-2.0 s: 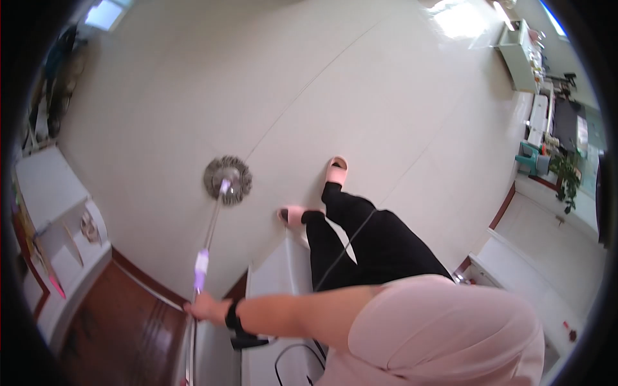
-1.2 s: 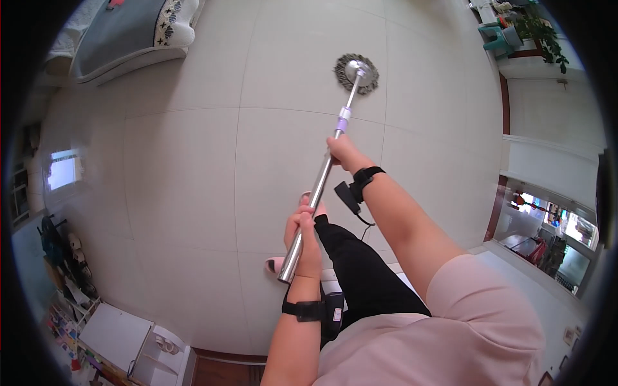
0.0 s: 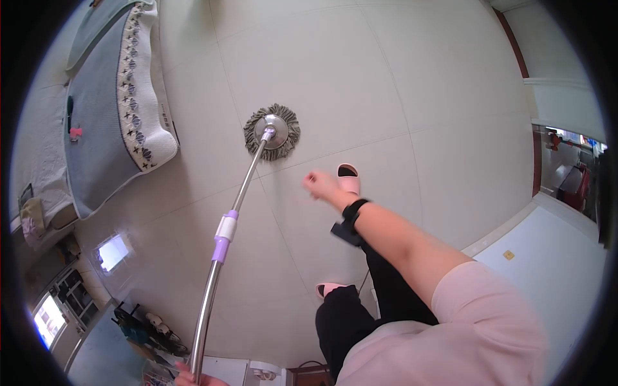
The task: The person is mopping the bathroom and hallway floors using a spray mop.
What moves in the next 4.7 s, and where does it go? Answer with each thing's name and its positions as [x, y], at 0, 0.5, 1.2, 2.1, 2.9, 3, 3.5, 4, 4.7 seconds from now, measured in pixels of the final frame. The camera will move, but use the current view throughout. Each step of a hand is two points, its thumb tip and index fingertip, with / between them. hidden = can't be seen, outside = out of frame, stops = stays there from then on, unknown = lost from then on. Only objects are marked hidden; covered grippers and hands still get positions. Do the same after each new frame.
spin mop with steel and purple handle: [224, 234] [179, 219] [174, 183] [396, 99] [432, 255] [373, 274] [427, 294] [452, 191] [337, 345]
left hand: outside [112, 308]/[126, 319] [56, 262]/[65, 274] [275, 71]/[272, 93] [474, 151]/[462, 153] [430, 234]/[418, 233] [482, 266]/[445, 256] [363, 237]/[329, 210] [293, 377]/[287, 375]
right hand: [304, 178]/[307, 179] [326, 106]/[330, 105] [321, 119]/[323, 125] [366, 102]/[362, 106] [395, 236]/[390, 228] [351, 271]/[349, 266] [396, 263]/[394, 260] [420, 157]/[411, 158] [320, 320]/[315, 319]

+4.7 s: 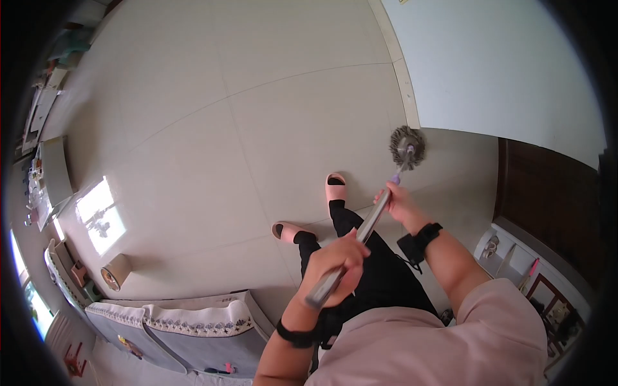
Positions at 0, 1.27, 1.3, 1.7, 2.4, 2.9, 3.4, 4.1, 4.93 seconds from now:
spin mop with steel and purple handle: [394, 182] [325, 224] [344, 218] [333, 192] [193, 273] [367, 202] [212, 237] [303, 262] [436, 274]
left hand: [357, 271]/[350, 277] [257, 356]/[267, 354] [289, 334]/[294, 333] [271, 274]/[271, 274] outside [307, 278]/[311, 285] [225, 361]/[229, 358] outside [228, 303]/[220, 288]
right hand: [386, 183]/[384, 187] [312, 223]/[312, 233] [338, 211]/[337, 220] [333, 177]/[334, 178] [198, 289]/[208, 287] [358, 193]/[354, 195] [218, 240]/[230, 228] [267, 281]/[266, 285] [411, 326]/[414, 316]

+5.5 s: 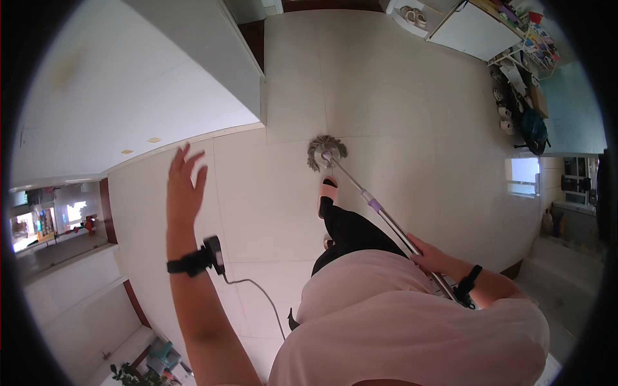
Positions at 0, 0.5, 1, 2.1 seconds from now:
spin mop with steel and purple handle: [371, 201] [287, 76] [286, 153] [375, 83]
left hand: [201, 171]/[200, 158] [133, 39]/[137, 22] outside outside
right hand: [412, 255]/[410, 231] [303, 113]/[308, 102] [308, 213]/[316, 195] [413, 118]/[412, 114]

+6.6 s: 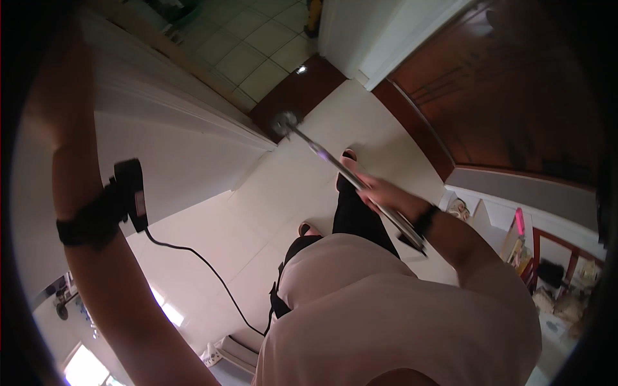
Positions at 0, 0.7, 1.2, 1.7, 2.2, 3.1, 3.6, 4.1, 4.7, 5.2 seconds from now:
spin mop with steel and purple handle: [323, 153] [375, 91] [326, 34] outside [226, 14] outside [218, 12] [214, 19] outside [215, 13]
right hand: [360, 193]/[353, 176] [430, 137]/[421, 124] [365, 59]/[370, 64] [211, 17]/[206, 24] [212, 51]/[211, 55] [247, 5]/[247, 7] [214, 50]/[216, 53] [217, 53]/[219, 55] [208, 17]/[206, 19] [207, 47]/[206, 49]

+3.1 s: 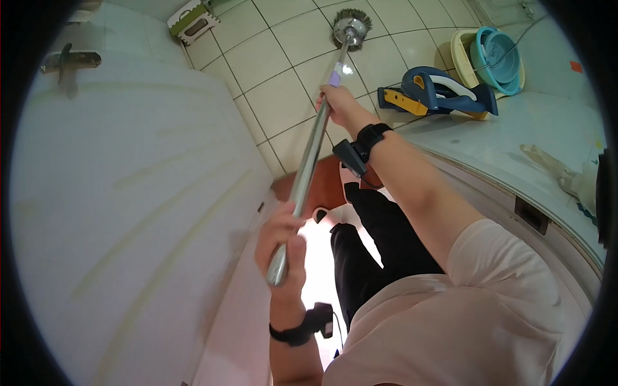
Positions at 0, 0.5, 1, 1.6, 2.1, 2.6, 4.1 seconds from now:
spin mop with steel and purple handle: [334, 80] [267, 219] [253, 168] [261, 142] [258, 191] [316, 91] [366, 67]
left hand: [295, 240]/[293, 243] outside [224, 351]/[237, 351] [160, 380]/[178, 376] [159, 350]/[173, 351] [174, 269]/[192, 274] [281, 250]/[259, 212]
right hand: [318, 90]/[317, 96] [252, 231]/[253, 229] [252, 187]/[254, 182] [244, 162]/[240, 173] [239, 208]/[238, 209] [283, 104]/[279, 112] [365, 101]/[365, 102]

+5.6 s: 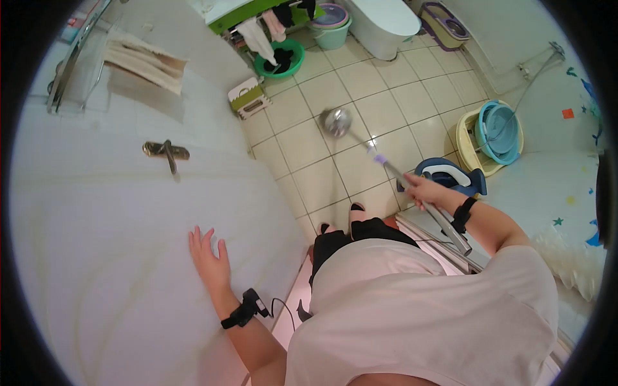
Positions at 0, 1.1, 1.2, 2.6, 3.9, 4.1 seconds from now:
spin mop with steel and purple handle: [379, 157] [375, 77] [376, 74] [385, 49] [418, 47] [429, 56]
left hand: [220, 241]/[212, 231] [219, 133]/[218, 126] [218, 134]/[217, 127] [236, 41]/[237, 44] [282, 43]/[281, 47] [293, 45]/[291, 48]
right hand: [408, 192]/[405, 174] [383, 99]/[385, 99] [382, 96]/[385, 95] [369, 64]/[375, 69] [402, 65]/[403, 66] [413, 84]/[418, 90]

